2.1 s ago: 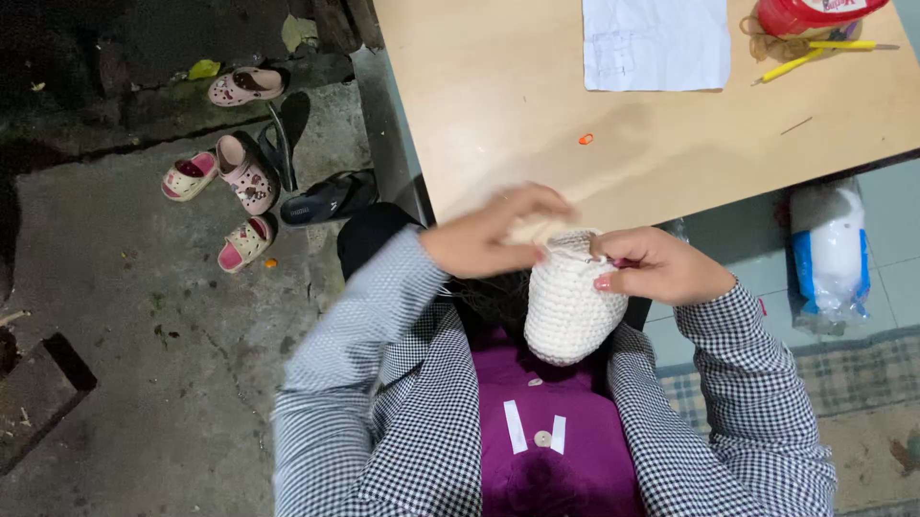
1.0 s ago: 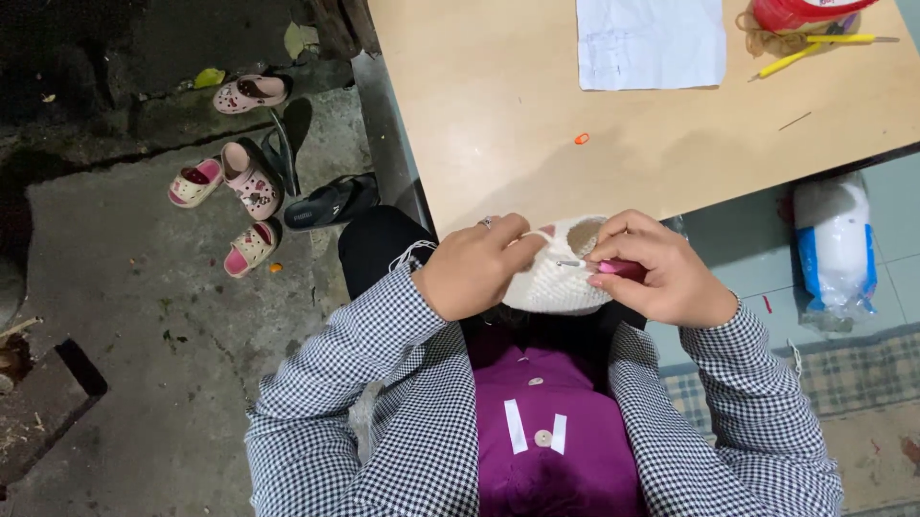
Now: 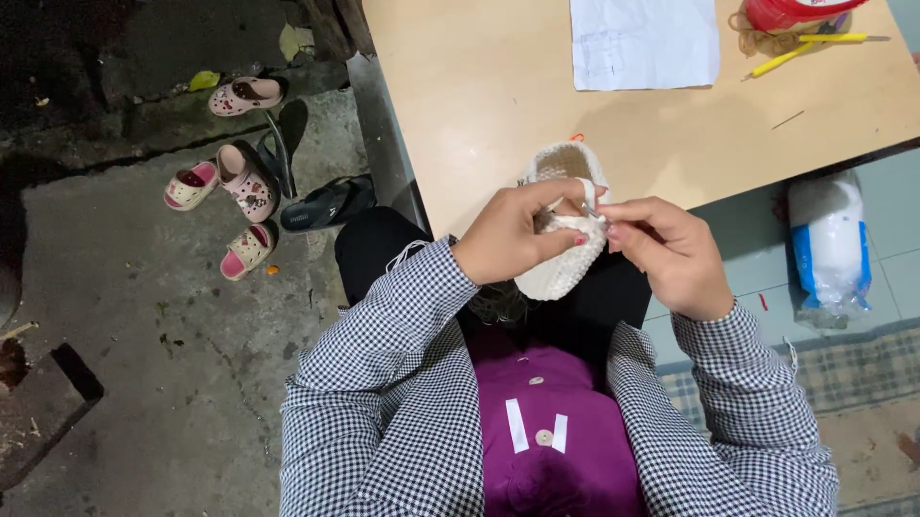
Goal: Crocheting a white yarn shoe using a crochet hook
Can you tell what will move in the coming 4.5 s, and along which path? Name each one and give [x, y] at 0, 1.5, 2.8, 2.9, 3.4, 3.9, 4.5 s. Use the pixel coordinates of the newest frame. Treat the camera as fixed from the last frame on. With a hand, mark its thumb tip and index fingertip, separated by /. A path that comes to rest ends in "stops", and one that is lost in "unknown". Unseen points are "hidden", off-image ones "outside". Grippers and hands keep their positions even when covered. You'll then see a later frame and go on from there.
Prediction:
white crocheted shoe: [563, 237] [586, 237] [604, 198] [603, 194] [573, 193] [588, 213] [617, 209]
pink-handled crochet hook: [615, 230] [629, 239] [673, 272] [673, 272] [627, 267] [634, 253] [655, 260]
white yarn strand: [588, 194] [608, 206] [625, 230] [629, 227] [611, 221] [609, 217] [627, 229]
left hand: [592, 241]/[595, 198] [603, 249]/[617, 209] [610, 260]/[632, 226] [613, 264]/[637, 233] [616, 247]/[616, 220] [613, 251]/[615, 223] [605, 245]/[632, 237]
right hand: [612, 230]/[599, 211] [635, 246]/[622, 232] [689, 271]/[637, 246] [673, 279]/[638, 258] [624, 256]/[632, 241] [636, 256]/[634, 249] [670, 275]/[662, 260]

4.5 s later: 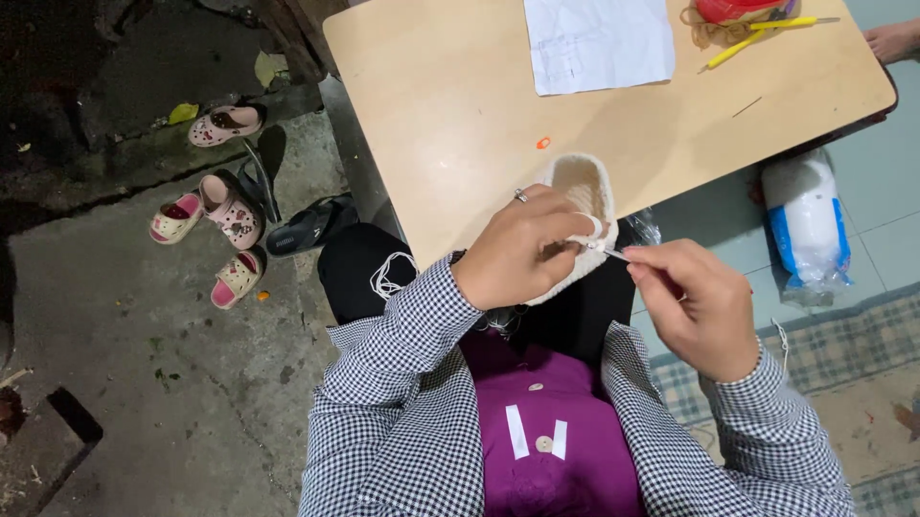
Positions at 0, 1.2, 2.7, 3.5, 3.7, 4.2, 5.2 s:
white crocheted shoe: [579, 208] [563, 234] [538, 316] [544, 322] [554, 319] [573, 251] [555, 197]
pink-handled crochet hook: [621, 256] [608, 263] [619, 280] [620, 296] [609, 288] [625, 229] [597, 208]
white yarn strand: [591, 227] [579, 241] [579, 240] [592, 255] [591, 251] [540, 223] [382, 281]
left hand: [571, 244]/[596, 234] [595, 282]/[589, 262] [580, 291]/[570, 280] [585, 308]/[595, 298] [589, 300]/[596, 291] [512, 233]/[529, 231] [573, 227]/[566, 198]
right hand: [637, 268]/[628, 254] [627, 279]/[606, 258] [639, 280]/[617, 285] [629, 305]/[618, 287] [612, 297]/[596, 272] [632, 243]/[621, 220] [596, 215]/[584, 200]

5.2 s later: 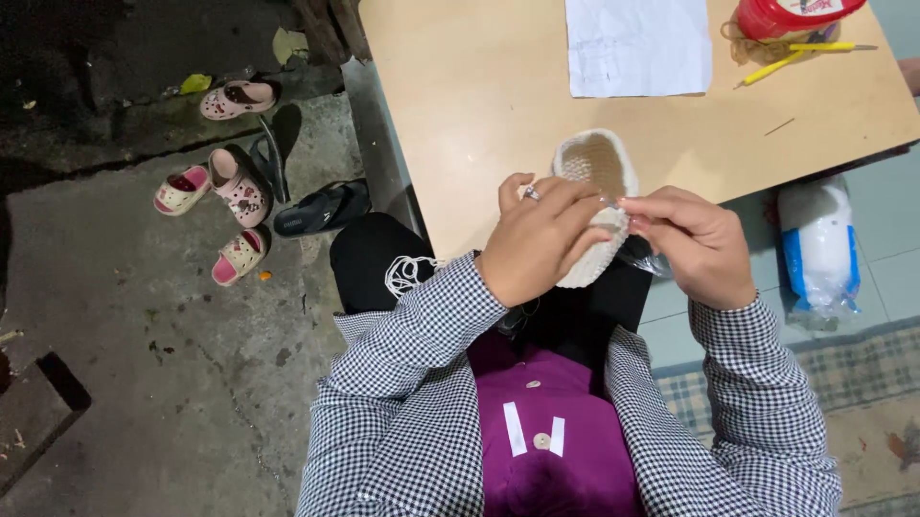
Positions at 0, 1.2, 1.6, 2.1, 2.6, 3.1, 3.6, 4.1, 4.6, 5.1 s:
white crocheted shoe: [592, 201] [594, 216] [605, 215] [590, 207] [590, 211] [594, 195] [569, 197] [592, 204] [621, 209] [613, 260]
pink-handled crochet hook: [632, 215] [633, 234] [662, 264] [626, 250] [656, 269] [662, 273] [612, 253] [633, 243] [672, 262] [647, 257]
white yarn strand: [408, 271] [600, 218] [608, 234] [607, 229] [606, 235] [611, 237] [598, 223] [597, 212] [622, 219] [612, 227]
left hand: [609, 233]/[603, 203] [604, 260]/[609, 229] [603, 256]/[621, 247] [589, 261]/[613, 240] [591, 267]/[612, 252] [602, 265]/[624, 246] [607, 245]/[610, 230] [599, 242]/[605, 220] [607, 245]/[624, 239] [605, 253]/[608, 250]
right hand: [631, 223]/[621, 206] [644, 249]/[630, 229] [691, 260]/[628, 255] [668, 265]/[633, 244] [677, 266]/[621, 262] [664, 285]/[634, 264] [619, 250]/[632, 242] [635, 252]/[632, 243] [678, 266]/[671, 247] [653, 264]/[640, 243]

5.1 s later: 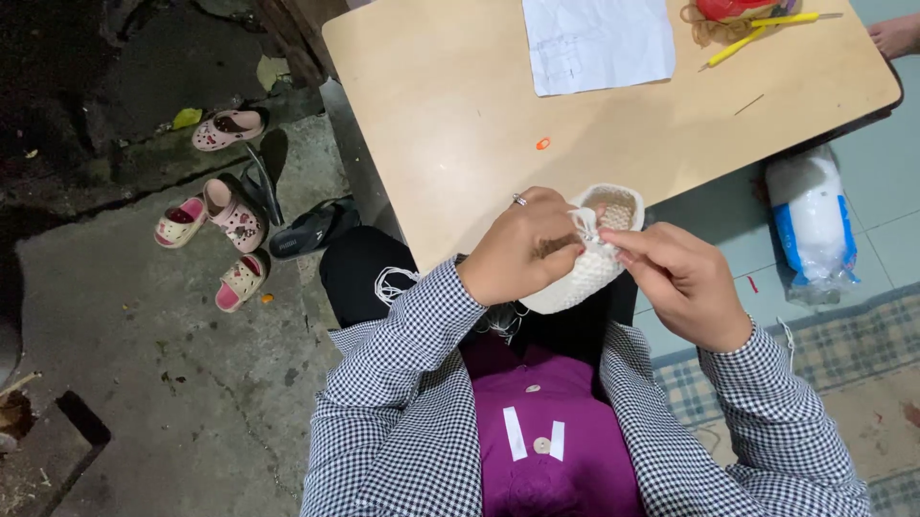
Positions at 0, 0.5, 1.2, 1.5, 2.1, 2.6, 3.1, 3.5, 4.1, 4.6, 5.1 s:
white crocheted shoe: [588, 256] [595, 251] [543, 294] [560, 302] [569, 293] [566, 199] [565, 211] [567, 221] [571, 223] [567, 230] [577, 211]
pink-handled crochet hook: [618, 250] [609, 254] [595, 278] [603, 275] [615, 258] [609, 228] [603, 254] [612, 246] [643, 248] [625, 255] [626, 251]
white yarn strand: [584, 223] [584, 231] [565, 230] [582, 223] [589, 204] [596, 197] [562, 203] [566, 191] [580, 184] [589, 194] [578, 187]
left hand: [580, 249]/[582, 245] [581, 256]/[599, 242] [559, 242]/[568, 239] [575, 263]/[603, 216] [587, 250]/[615, 180] [574, 225]/[618, 204] [576, 242]/[581, 174] [581, 237]/[601, 160] [575, 225]/[612, 162] [574, 224]/[632, 177] [598, 252]/[625, 158]
right hand: [625, 256]/[609, 237] [613, 262]/[596, 235] [601, 285]/[578, 270] [619, 284]/[590, 270] [630, 271]/[605, 248] [616, 237]/[598, 215] [607, 255]/[617, 237] [610, 253]/[614, 245] [636, 243]/[628, 247] [642, 254]/[627, 254] [631, 252]/[627, 237]

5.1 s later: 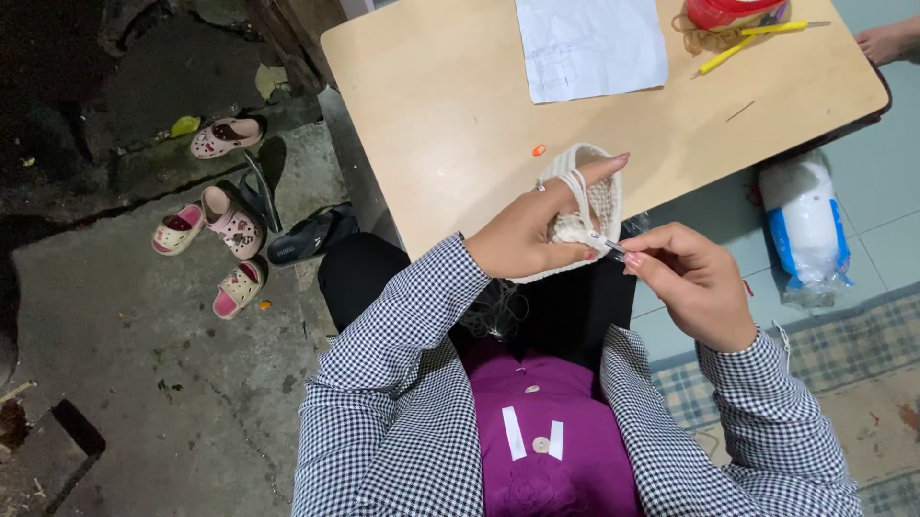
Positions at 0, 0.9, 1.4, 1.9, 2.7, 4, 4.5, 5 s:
white crocheted shoe: [575, 215] [569, 223] [572, 225] [569, 235] [575, 235] [580, 229] [573, 219] [567, 222]
pink-handled crochet hook: [624, 254] [631, 255] [632, 270] [625, 244] [619, 242] [656, 272] [648, 273] [631, 286]
white yarn strand: [576, 191] [600, 205] [608, 217] [602, 206] [591, 209] [594, 227] [592, 241] [593, 242]
left hand: [597, 256]/[622, 163] [563, 260]/[642, 188] [582, 277]/[652, 213] [602, 270]/[640, 194] [595, 237]/[620, 227] [595, 260]/[582, 265] [602, 269]/[615, 252] [598, 280]/[604, 262]
right hand: [629, 256]/[625, 241] [646, 253]/[629, 259] [644, 275]/[636, 264] [635, 260]/[624, 239] [629, 260]/[614, 234] [674, 277]/[612, 254] [652, 282]/[621, 266] [632, 287]/[607, 284]

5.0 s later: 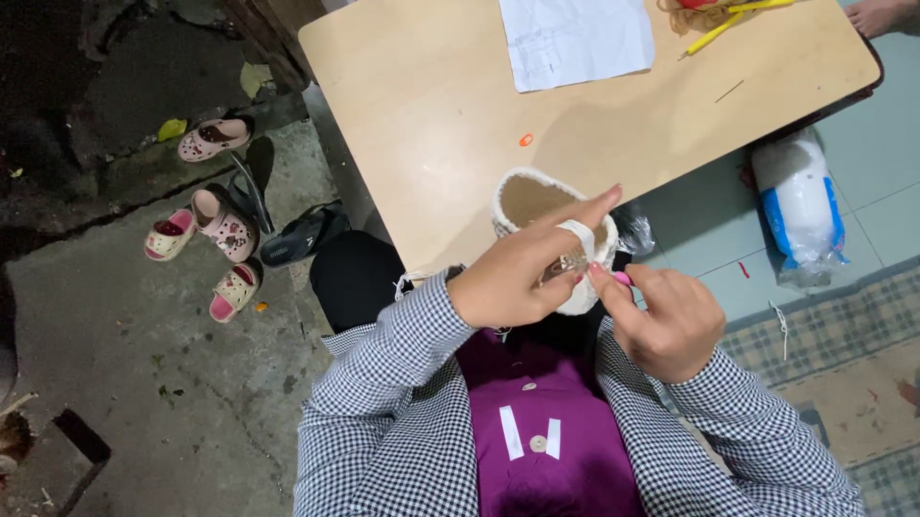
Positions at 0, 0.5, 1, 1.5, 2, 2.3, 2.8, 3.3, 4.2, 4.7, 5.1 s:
white crocheted shoe: [552, 215] [551, 223] [550, 212] [558, 222] [553, 213] [556, 216] [553, 226] [556, 233] [560, 273] [564, 307] [563, 228]
pink-handled crochet hook: [620, 277] [623, 278] [623, 276] [624, 277] [620, 272] [622, 268] [606, 254] [603, 252] [639, 262] [623, 271] [618, 234]
white yarn strand: [579, 234] [584, 238] [600, 243] [590, 235] [579, 242] [558, 242] [556, 229] [550, 198] [568, 201] [590, 231] [600, 211]
left hand: [585, 273]/[590, 255] [585, 271]/[639, 196] [588, 264]/[656, 212] [593, 257]/[638, 233] [569, 252]/[613, 231] [568, 253]/[584, 242] [586, 250]/[581, 241] [584, 260]/[554, 149] [568, 253]/[563, 218] [581, 274]/[554, 266] [567, 216]/[648, 183]
right hand: [621, 278]/[595, 277] [628, 279]/[603, 277] [627, 276]/[612, 283] [630, 281]/[608, 281] [617, 276]/[603, 273] [617, 268]/[599, 263] [613, 259]/[600, 248] [601, 258]/[607, 242] [650, 261]/[600, 248] [628, 281]/[607, 264] [623, 241]/[606, 211]

